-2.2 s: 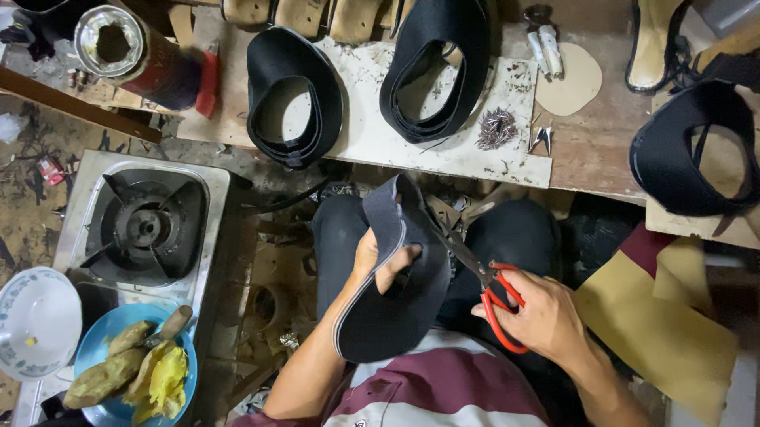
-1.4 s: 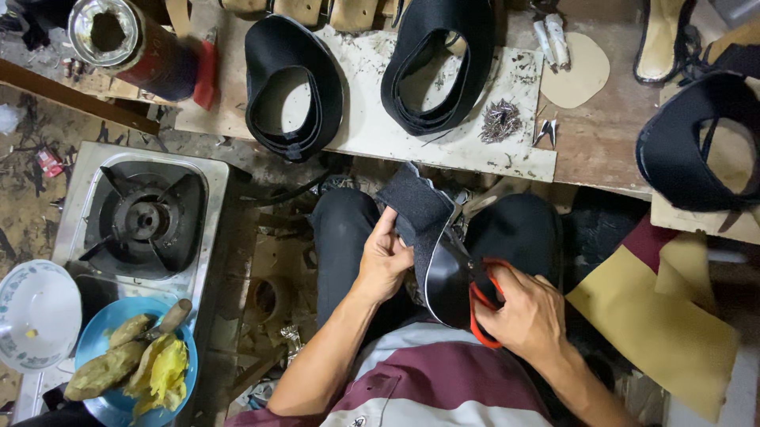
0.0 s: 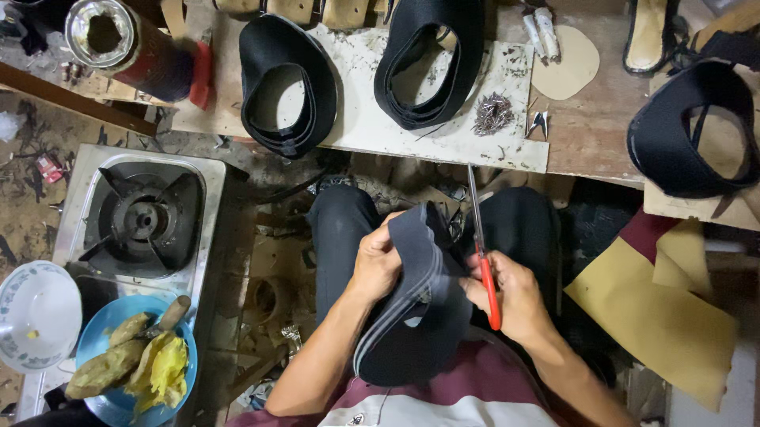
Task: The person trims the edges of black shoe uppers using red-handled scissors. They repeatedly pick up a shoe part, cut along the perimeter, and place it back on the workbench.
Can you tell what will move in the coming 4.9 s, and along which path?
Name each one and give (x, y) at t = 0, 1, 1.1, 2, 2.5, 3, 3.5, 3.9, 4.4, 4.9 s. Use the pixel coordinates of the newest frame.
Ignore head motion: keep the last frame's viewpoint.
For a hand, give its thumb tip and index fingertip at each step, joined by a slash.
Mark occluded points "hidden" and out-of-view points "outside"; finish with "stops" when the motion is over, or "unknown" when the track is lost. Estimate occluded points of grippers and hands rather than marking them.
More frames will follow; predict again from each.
red-handled scissors: (481, 251) (474, 277) (472, 277) (474, 276) (472, 269) (499, 263) (496, 271) (511, 284) (489, 290) (508, 231)
black shoe upper: (413, 297) (396, 296) (395, 297) (396, 290) (396, 288) (358, 261) (413, 274) (361, 239) (375, 235) (445, 238)
left hand: (415, 242)/(418, 227) (418, 260)/(415, 234) (415, 261)/(412, 236) (412, 259)/(413, 223) (414, 264)/(420, 231) (402, 254)/(397, 215) (404, 236)/(402, 215) (416, 253)/(418, 215) (428, 260)/(437, 223) (422, 266)/(439, 283)
right hand: (463, 284)/(472, 267) (469, 312)/(490, 279) (466, 312)/(487, 278) (470, 305)/(485, 274) (474, 296)/(484, 276) (474, 288)/(493, 261) (464, 281)/(477, 255) (474, 294)/(483, 265) (458, 284)/(472, 258) (471, 267)/(479, 239)

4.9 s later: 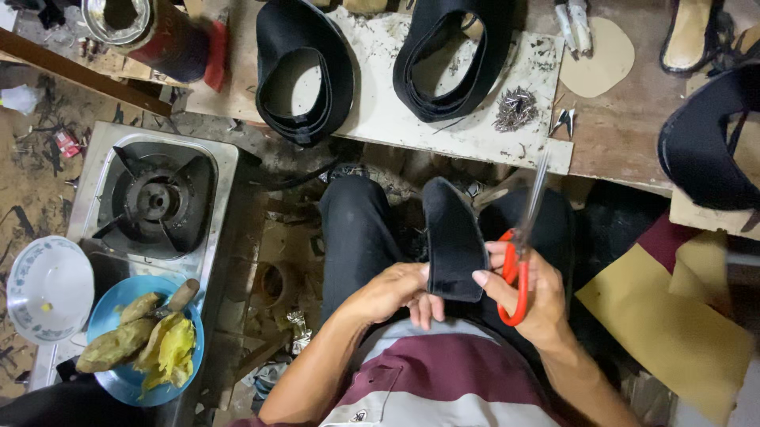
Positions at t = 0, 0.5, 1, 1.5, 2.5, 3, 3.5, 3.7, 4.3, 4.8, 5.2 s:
red-handled scissors: (521, 241) (519, 238) (487, 282) (502, 286) (505, 288) (506, 292) (504, 291) (504, 290) (500, 267) (511, 307) (511, 253)
black shoe upper: (454, 243) (449, 265) (416, 278) (423, 289) (430, 298) (436, 307) (439, 302) (439, 302) (455, 275) (430, 234) (356, 281)
left hand: (428, 271)/(445, 289) (422, 275)/(430, 276) (402, 257)/(416, 254) (399, 267)/(423, 263) (415, 285)/(431, 276) (419, 293)/(438, 285) (418, 291)/(443, 282) (421, 291)/(443, 282) (427, 292)/(452, 280) (418, 289)/(423, 299) (419, 255)/(419, 245)
right hand: (480, 276)/(490, 247) (479, 268)/(489, 244) (480, 310)/(504, 266) (504, 312)/(517, 268) (509, 313)/(522, 271) (506, 317)/(529, 279) (504, 317)/(524, 274) (506, 315)/(526, 274) (483, 299)/(488, 260) (484, 303)/(485, 291) (483, 274)/(486, 250)

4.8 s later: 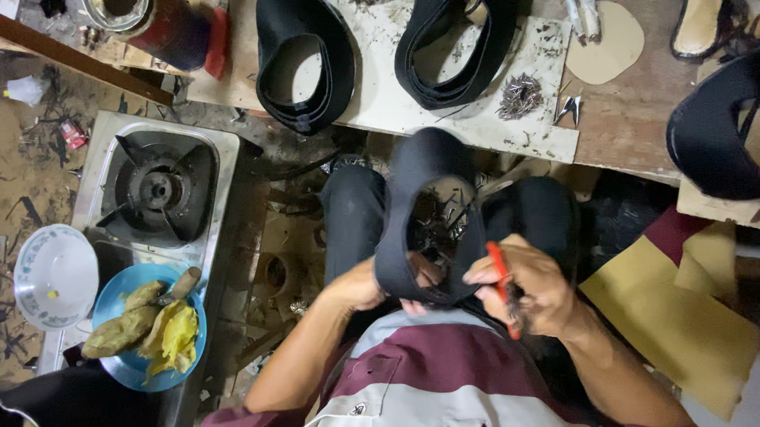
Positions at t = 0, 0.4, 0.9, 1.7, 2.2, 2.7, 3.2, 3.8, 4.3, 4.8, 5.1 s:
red-handled scissors: (507, 292) (509, 238) (491, 235) (496, 275) (488, 282) (488, 281) (487, 279) (485, 275) stops
black shoe upper: (427, 219) (353, 266) (418, 296) (371, 268) (391, 269) (382, 260) (381, 262) (389, 267) (387, 270) (385, 271) (386, 277)
left hand: (415, 275)/(420, 285) (416, 241)/(416, 231) (428, 255)/(421, 217) (412, 238)/(397, 206) (411, 238)/(398, 217) (413, 240)/(413, 230) (417, 245)/(413, 225) (424, 257)/(410, 221) (427, 258)/(404, 214) (419, 253)/(414, 227) (425, 254)/(432, 246)
right hand: (481, 288)/(481, 275) (480, 259)/(484, 236) (472, 256)/(486, 236) (490, 307)/(521, 276) (481, 311)/(513, 285) (479, 313)/(514, 279) (482, 308)/(509, 276) (476, 307)/(507, 271) (476, 310)/(507, 281) (479, 308)/(496, 292) (472, 309)/(501, 276)

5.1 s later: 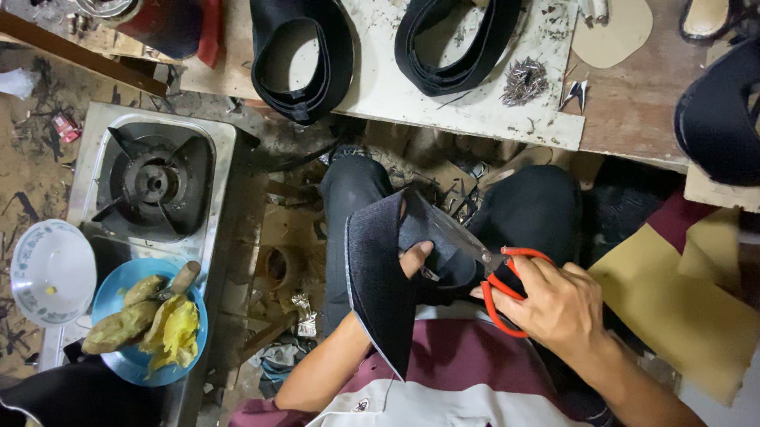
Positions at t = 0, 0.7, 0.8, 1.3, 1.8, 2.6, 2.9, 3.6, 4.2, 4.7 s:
red-handled scissors: (492, 262) (495, 261) (495, 261) (497, 256) (494, 257) (490, 256) (490, 255) (489, 251) (515, 245) (483, 232)
black shoe upper: (392, 267) (391, 268) (391, 267) (392, 266) (391, 263) (391, 262) (389, 258) (390, 259) (378, 250) (379, 229)
left hand: (432, 243)/(438, 234) (433, 246)/(423, 217) (434, 245)/(420, 213) (431, 247)/(418, 208) (422, 242)/(413, 209) (428, 244)/(424, 217) (427, 247)/(407, 203) (429, 244)/(409, 200) (422, 236)/(400, 192) (447, 236)/(433, 193)
right hand: (481, 298)/(510, 264) (486, 295)/(514, 256) (487, 294)/(515, 257) (495, 285)/(517, 250) (491, 290)/(515, 253) (490, 288)/(510, 260) (490, 286)/(508, 250) (492, 282)/(505, 249) (499, 266)/(503, 249) (470, 253)/(466, 249)

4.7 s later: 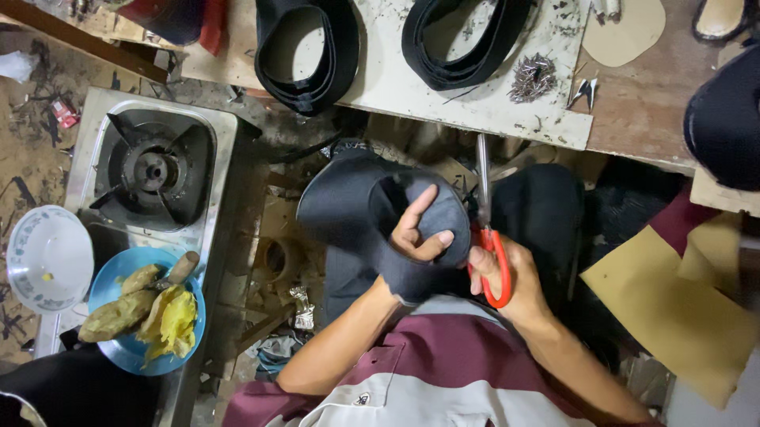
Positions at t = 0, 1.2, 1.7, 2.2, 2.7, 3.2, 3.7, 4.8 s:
red-handled scissors: (484, 231) (529, 252) (514, 241) (510, 241) (503, 242) (496, 236) (501, 229) (501, 247)
black shoe upper: (380, 225) (463, 261) (457, 256) (456, 256) (448, 251) (442, 251) (449, 246) (456, 261)
stack of nested black shoe uppers: (306, 43) (286, 15) (339, 2) outside (324, 7) (324, 18) (326, 88) (345, 157)
left hand: (448, 235)/(436, 190) (317, 103)/(322, 73) (380, 103)/(371, 111) (332, 104)/(330, 60) (291, 68)/(311, 84) (300, 71)/(289, 63) (354, 138)/(384, 125) (367, 209)/(382, 202)
right hand: (472, 252)/(467, 249) (495, 272)/(506, 249) (486, 266)/(497, 242) (485, 266)/(496, 244) (477, 265)/(488, 243) (472, 264)/(482, 242) (478, 258)/(488, 235) (481, 270)/(492, 246)

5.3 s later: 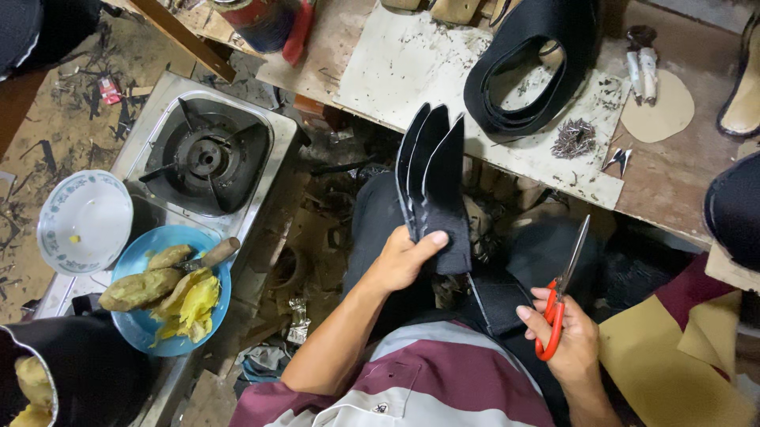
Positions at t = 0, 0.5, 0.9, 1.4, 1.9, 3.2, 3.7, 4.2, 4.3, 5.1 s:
red-handled scissors: (558, 292) (555, 294) (560, 306) (568, 287) (653, 186) (649, 180) stops
black shoe upper: (499, 301) (493, 295) (496, 301) (509, 248) (485, 274) (546, 249) (515, 242) (517, 251) (514, 254) (517, 234)
stack of nested black shoe uppers: (433, 186) (410, 165) (404, 45) (404, 63) stops
black shoe upper: (739, 213) (739, 213) (739, 213) (739, 213) (739, 213) (544, 247) (636, 260) (544, 264) (537, 260) (546, 252)
left hand: (442, 237)/(454, 234) (429, 209)/(431, 206) (375, 69)/(372, 62) (476, 266)/(493, 266) (469, 293)/(481, 274) (540, 296)/(553, 268) (464, 230)/(476, 204) (507, 267)/(526, 234) (517, 270)/(526, 235) (507, 275)/(521, 252)
right hand: (521, 311)/(533, 292) (520, 311)/(532, 293) (525, 320)/(537, 302) (524, 296)/(546, 277) (643, 214)/(672, 203) (593, 319)/(600, 306) (678, 337)/(678, 326) (585, 286)/(591, 275) (584, 279)/(586, 272) (589, 285)/(586, 262)

